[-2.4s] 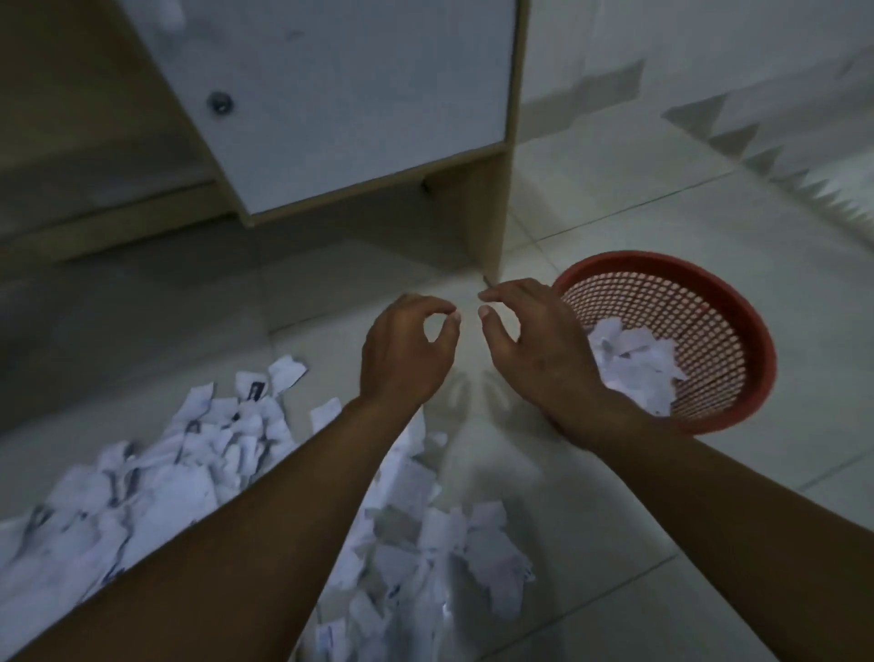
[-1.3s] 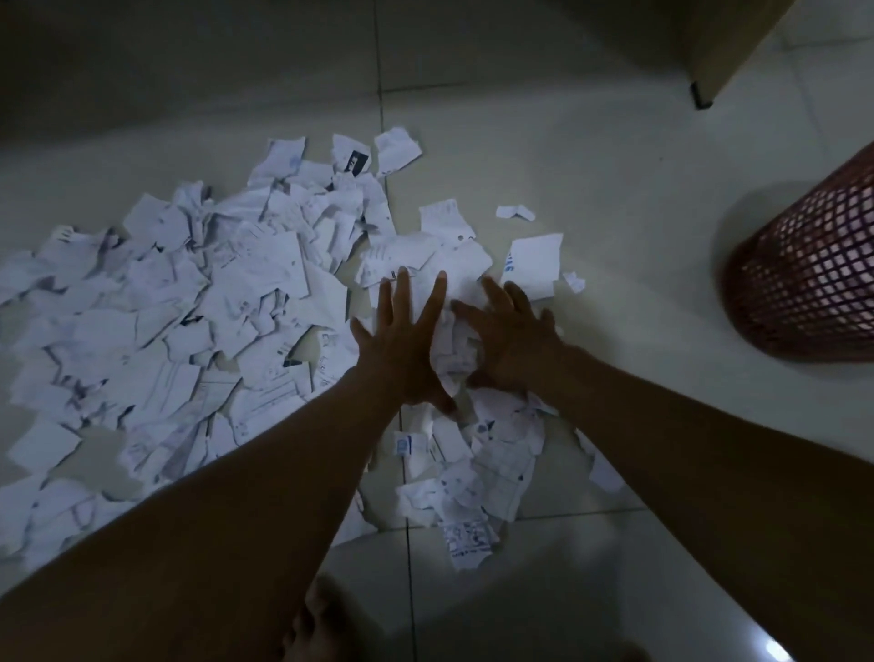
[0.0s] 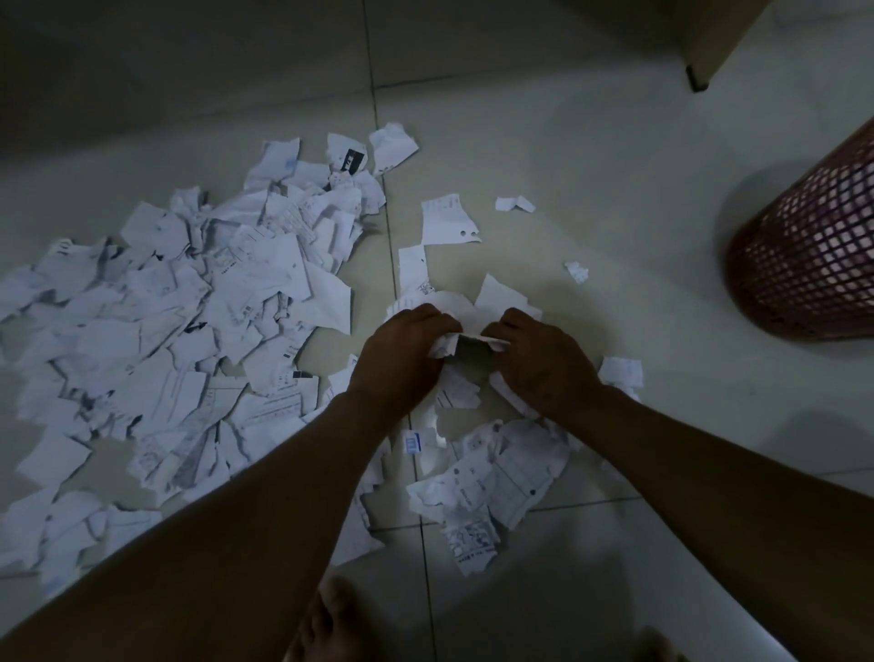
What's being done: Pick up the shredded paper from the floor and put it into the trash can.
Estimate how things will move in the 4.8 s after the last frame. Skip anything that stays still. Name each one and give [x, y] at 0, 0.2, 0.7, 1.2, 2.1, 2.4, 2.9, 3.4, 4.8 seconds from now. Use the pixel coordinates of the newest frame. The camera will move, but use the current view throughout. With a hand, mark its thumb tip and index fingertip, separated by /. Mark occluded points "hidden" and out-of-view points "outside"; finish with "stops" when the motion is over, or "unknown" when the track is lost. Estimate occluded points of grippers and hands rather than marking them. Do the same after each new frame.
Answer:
bunch of torn white paper: [467, 334] [477, 323] [523, 303] outside outside outside outside hidden hidden
bunch of torn white paper: [489, 478] [489, 478] [489, 478] [489, 478] [489, 478] [489, 478] [489, 478] [489, 478] [508, 395]
left hand: [445, 350]/[454, 327] [457, 340]/[463, 306] [501, 286]/[502, 288] outside outside outside [524, 219]/[517, 205] [491, 299]/[466, 264] [535, 481]/[514, 372]
right hand: [494, 349]/[487, 346] [502, 337]/[497, 330] [564, 285]/[557, 291] outside outside outside [584, 242]/[577, 234] [526, 309]/[517, 289] [535, 400]/[540, 356]

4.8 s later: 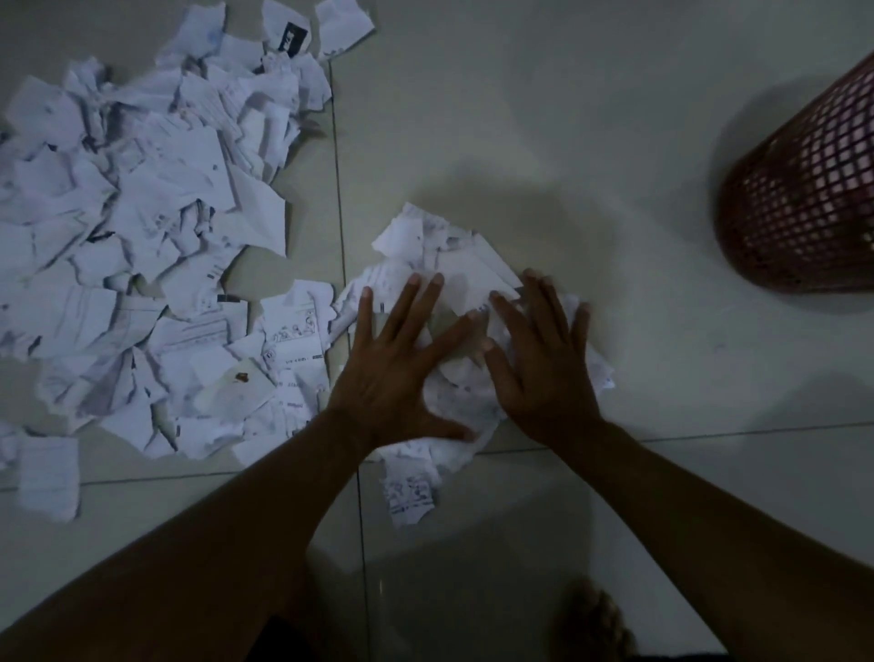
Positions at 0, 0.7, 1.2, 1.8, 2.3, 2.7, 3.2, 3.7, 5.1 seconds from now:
bunch of torn white paper: [457, 334] [448, 268] [447, 266] [437, 249] [440, 266] [441, 271] [441, 266] [467, 245] outside
left hand: [478, 427]/[467, 310] [433, 272]/[401, 209] [444, 260]/[433, 207] [423, 238]/[418, 226] [427, 260]/[418, 219] [401, 212]/[406, 243] [412, 196]/[404, 241] [446, 155]/[434, 210] outside
right hand: [487, 341]/[499, 294] [432, 367]/[473, 268] [425, 322]/[470, 218] [416, 300]/[451, 213] [415, 317]/[440, 237] [414, 284]/[444, 236] [421, 270]/[451, 252] [451, 242]/[470, 252] outside

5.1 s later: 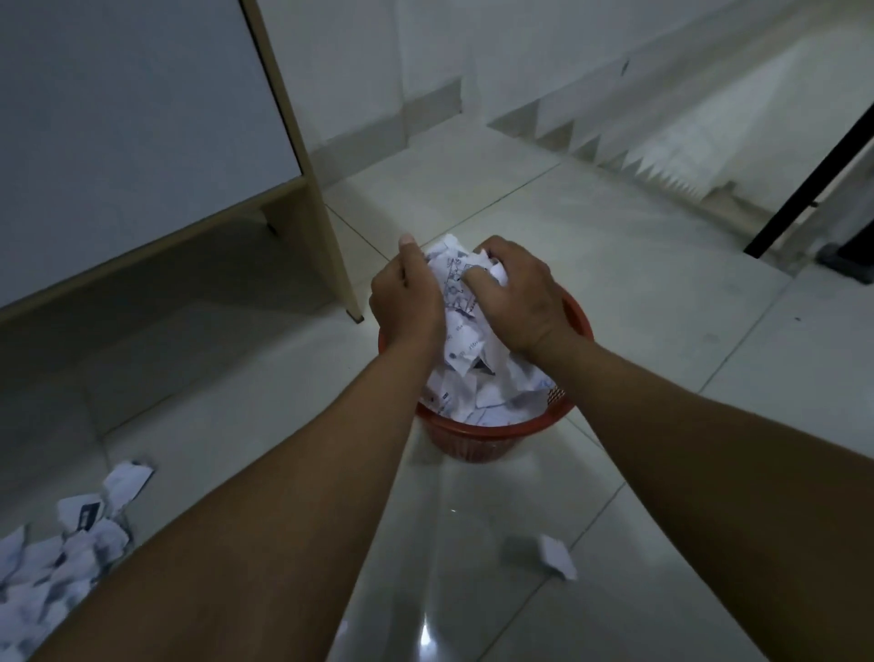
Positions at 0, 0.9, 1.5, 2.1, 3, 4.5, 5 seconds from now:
bunch of torn white paper: [462, 300] [482, 357] [482, 357] [482, 357] hidden hidden hidden
small white paper scrap: [557, 557] [557, 557] [557, 557] [444, 536] hidden hidden hidden
left hand: [400, 241]/[437, 279] [478, 411]/[468, 416] [466, 529]/[472, 511] [415, 556]/[422, 535] outside outside outside
right hand: [471, 267]/[478, 279] [525, 406]/[528, 399] [510, 531]/[507, 513] [452, 562]/[454, 523] outside/[261, 634] outside outside

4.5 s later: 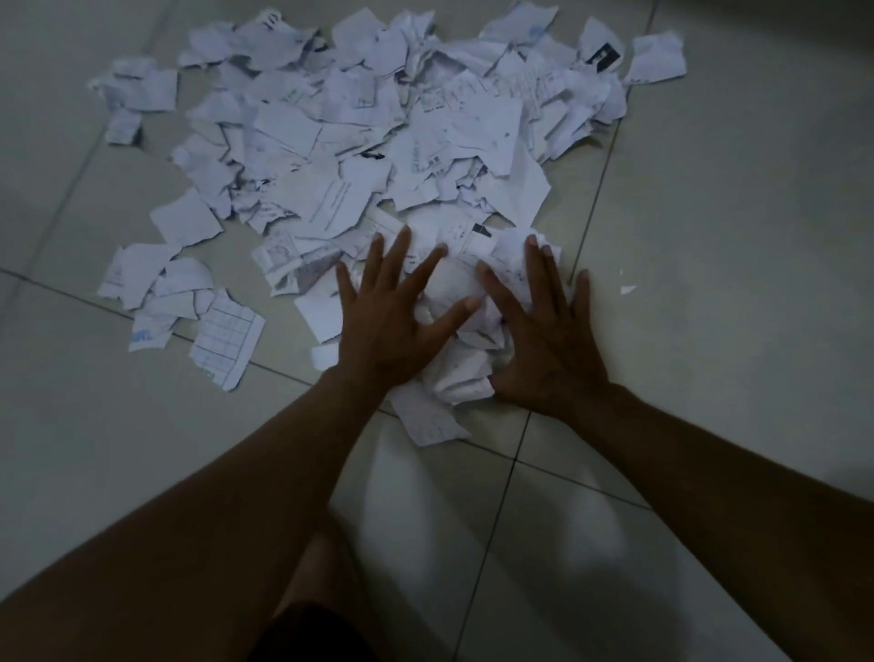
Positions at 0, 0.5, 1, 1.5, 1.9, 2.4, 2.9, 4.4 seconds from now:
bunch of torn white paper: [462, 314] [465, 320] [469, 316] [473, 317] [479, 327] [512, 295] [771, 165] outside
left hand: [473, 302]/[442, 245] [466, 388]/[440, 267] [467, 345]/[440, 272] [485, 335]/[445, 269] [483, 304]/[449, 303] [520, 264]/[470, 307] [831, 97]/[681, 190] outside
right hand: [454, 378]/[486, 265] [509, 343]/[522, 266] [471, 370]/[492, 272] [466, 365]/[493, 274] [474, 338]/[495, 286] [510, 298]/[524, 306] [764, 181]/[768, 220] outside

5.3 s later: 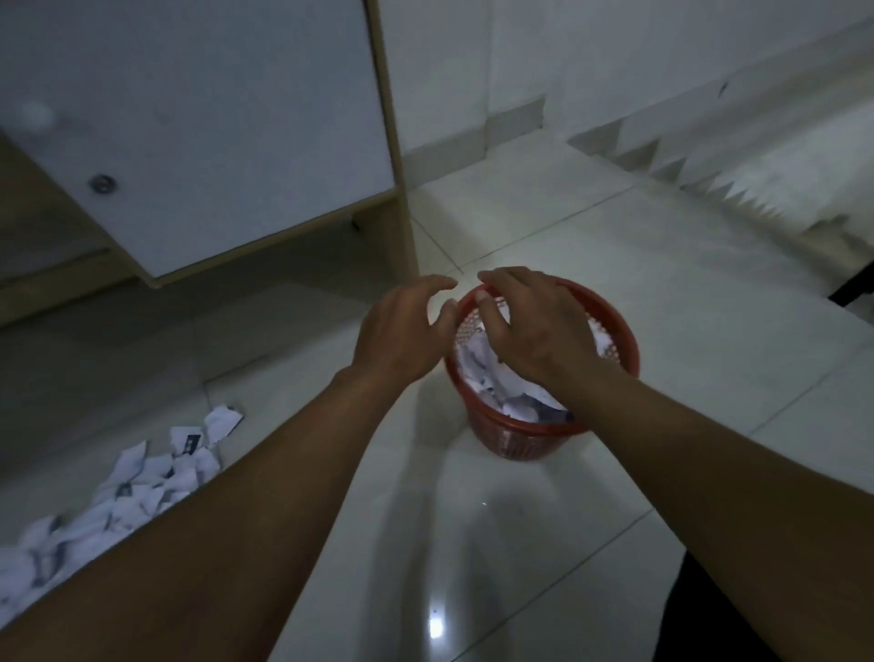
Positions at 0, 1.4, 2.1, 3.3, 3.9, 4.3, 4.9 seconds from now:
bunch of torn white paper: [157, 485] [157, 485] [195, 514] [189, 566] [195, 572] [183, 589] [170, 571]
left hand: [453, 302]/[453, 282] [114, 465]/[128, 457] [152, 504]/[153, 489] [180, 582]/[152, 535] [182, 565]/[173, 551] [158, 552]/[160, 564] [123, 529]/[133, 540]
right hand: [485, 294]/[486, 277] [162, 459]/[175, 434] [181, 496]/[189, 476] [180, 611]/[189, 526] [189, 576]/[195, 552] [142, 588]/[164, 552] [173, 537]/[170, 522]

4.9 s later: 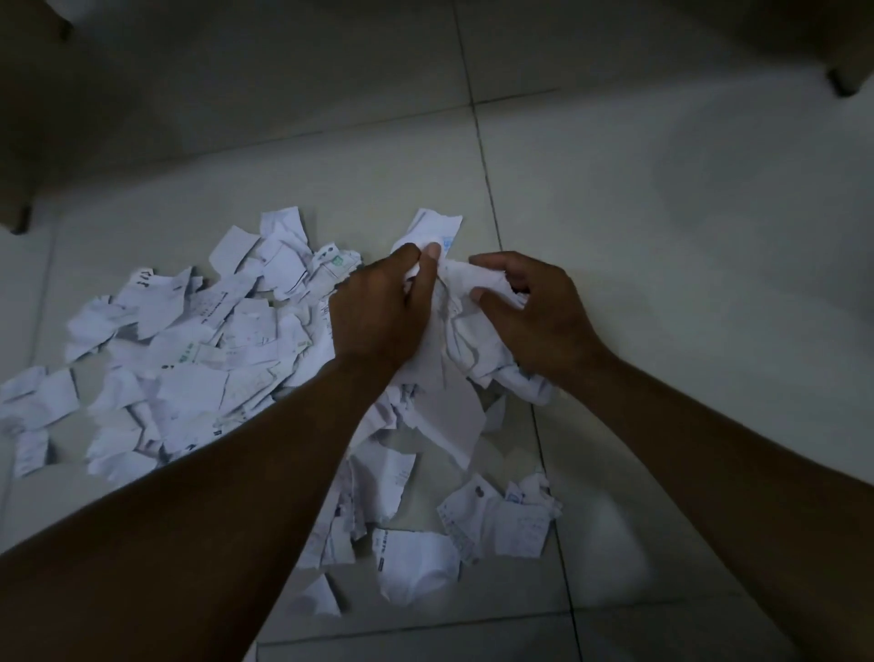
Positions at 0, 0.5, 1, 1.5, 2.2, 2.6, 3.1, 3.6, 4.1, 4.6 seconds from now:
bunch of torn white paper: [457, 328] [553, 249] outside hidden outside outside outside outside hidden hidden
left hand: [429, 249]/[421, 270] [538, 114]/[510, 173] outside unknown
right hand: [477, 287]/[472, 266] [604, 200]/[597, 158] outside unknown

